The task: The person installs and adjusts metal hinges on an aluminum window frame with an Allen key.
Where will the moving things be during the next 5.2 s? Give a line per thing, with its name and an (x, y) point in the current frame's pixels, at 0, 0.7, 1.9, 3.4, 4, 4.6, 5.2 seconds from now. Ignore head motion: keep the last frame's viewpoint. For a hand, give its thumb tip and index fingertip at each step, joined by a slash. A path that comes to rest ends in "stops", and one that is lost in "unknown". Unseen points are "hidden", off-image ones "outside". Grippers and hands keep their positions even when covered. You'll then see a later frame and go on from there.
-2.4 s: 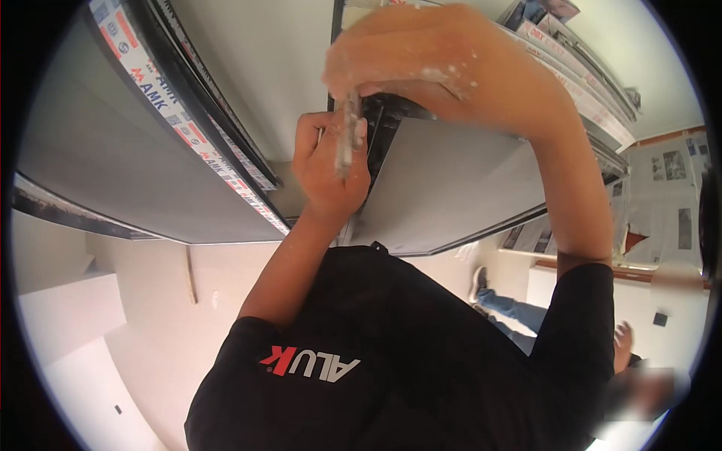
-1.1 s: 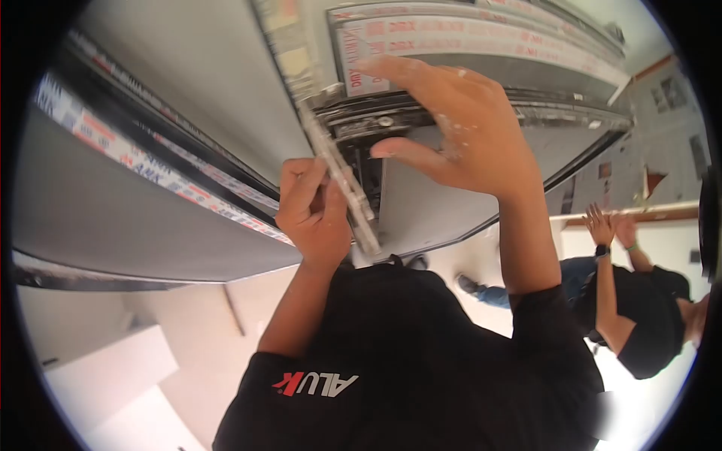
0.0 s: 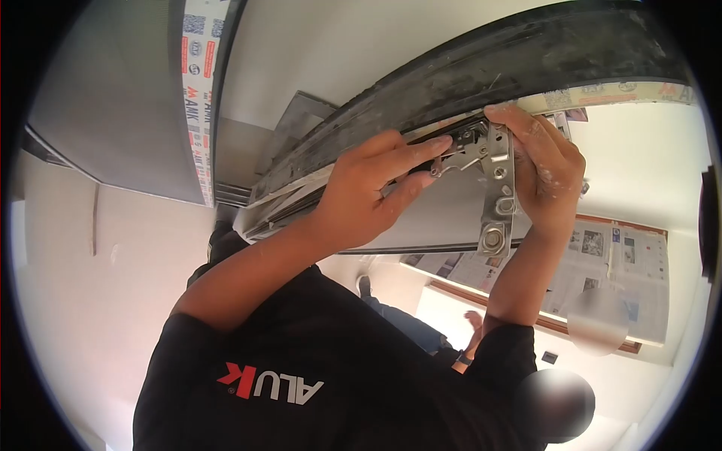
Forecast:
dark aluminum window sash: (434, 209) (466, 236) (509, 217) (472, 235) (477, 232) (478, 240) (491, 239)
silver metal hinge: (492, 180) (478, 166) (416, 178) (352, 279) (364, 265) (365, 282) (405, 272)
left hand: (421, 184)/(446, 144) (421, 164)/(443, 142) (435, 176)/(435, 148) (386, 234)/(376, 201) (393, 233)/(377, 200) (398, 237)/(388, 208) (428, 239)/(417, 224)
right hand: (510, 135)/(494, 108) (493, 126)/(501, 101) (490, 201)/(518, 168) (481, 254)/(511, 238) (476, 249)/(507, 234) (480, 250)/(505, 240) (486, 251)/(503, 241)

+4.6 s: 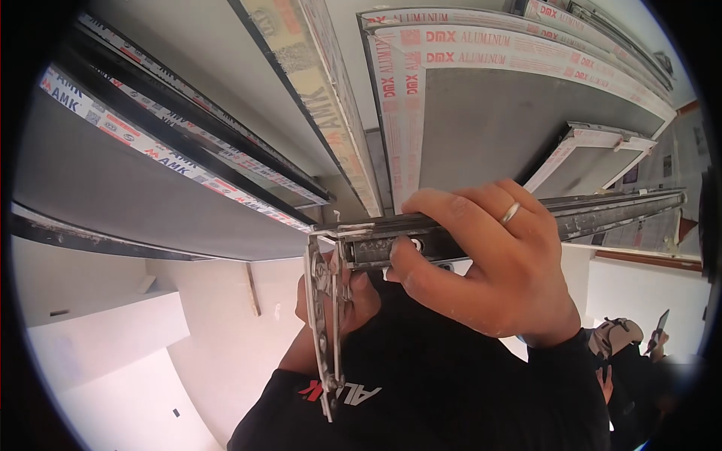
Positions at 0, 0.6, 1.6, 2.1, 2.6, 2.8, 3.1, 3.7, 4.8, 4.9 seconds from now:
dark aluminum window sash: (457, 242) (455, 241) (436, 284) (419, 295) (390, 285) (375, 279) (369, 275) (329, 272) (296, 212) (288, 206)
silver metal hinge: (326, 313) (327, 306) (387, 214) (370, 222) (370, 232) (366, 247) (364, 252) (362, 241) (306, 217) (296, 213)
left hand: (360, 268)/(351, 243) (355, 269)/(348, 256) (359, 230)/(337, 193) (352, 226)/(340, 197) (345, 212)/(342, 187) (356, 217)/(365, 199) (362, 220)/(370, 210) (309, 235)/(317, 216) (280, 200)/(277, 188) (282, 193)/(278, 181)
right hand: (413, 268)/(415, 253) (419, 268)/(412, 255) (390, 213)/(319, 181) (358, 222)/(290, 200) (357, 219)/(296, 190) (354, 233)/(293, 196) (341, 242)/(292, 186) (331, 205)/(288, 166) (308, 182)/(251, 135) (300, 181)/(249, 135)

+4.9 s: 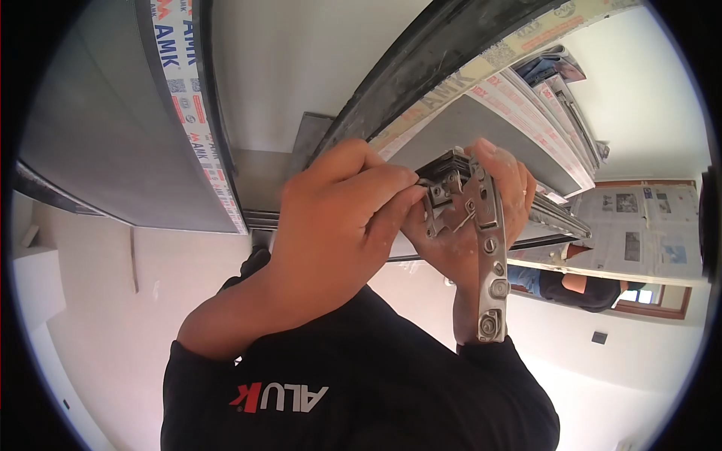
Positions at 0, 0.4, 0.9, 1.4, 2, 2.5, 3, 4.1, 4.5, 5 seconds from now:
dark aluminum window sash: (451, 220) (452, 211) (455, 217) (450, 217) (473, 225) (474, 228) (470, 222) (483, 236) (447, 246) (453, 262)
silver metal hinge: (483, 233) (481, 224) (481, 228) (478, 225) (476, 233) (480, 237) (478, 243) (476, 230) (483, 234) (487, 253)
Allen key: (422, 184) (422, 172) (422, 180) (422, 185) (422, 191) (421, 190) (425, 194) (422, 178) (431, 196) (432, 209)
left hand: (404, 194)/(408, 180) (406, 184)/(408, 167) (408, 191)/(406, 180) (415, 188)/(398, 194) (418, 211)/(409, 201) (409, 221)/(399, 212) (401, 216)/(400, 201) (417, 196)/(399, 214) (427, 209)/(408, 238) (428, 232)/(406, 233)
right hand: (417, 185)/(470, 140) (419, 175)/(464, 125) (414, 179)/(467, 128) (414, 190)/(459, 126) (413, 191)/(466, 130) (413, 200)/(467, 133) (414, 204)/(459, 142) (425, 196)/(468, 136) (422, 208)/(479, 149) (416, 220)/(484, 161)

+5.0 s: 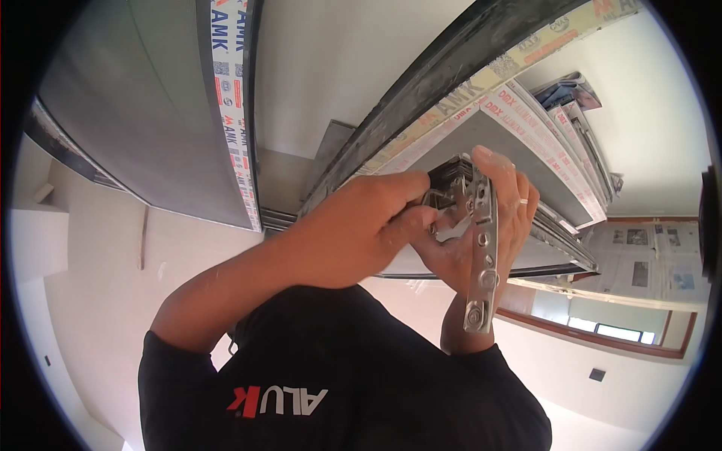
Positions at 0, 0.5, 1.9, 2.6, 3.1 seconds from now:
dark aluminum window sash: (446, 242) (460, 247) (536, 255) (536, 250) (535, 249)
silver metal hinge: (478, 237) (475, 234) (524, 244) (516, 216) (491, 215)
Allen key: (431, 196) (428, 192) hidden (486, 361) (474, 364)
left hand: (426, 216)/(406, 218) (424, 216)/(402, 207) (533, 320)/(487, 229) (512, 305)/(480, 311) (490, 302)/(470, 312)
right hand: (416, 205)/(474, 146) (415, 208)/(473, 142) (452, 220)/(501, 183) (455, 214)/(503, 181) (455, 221)/(499, 188)

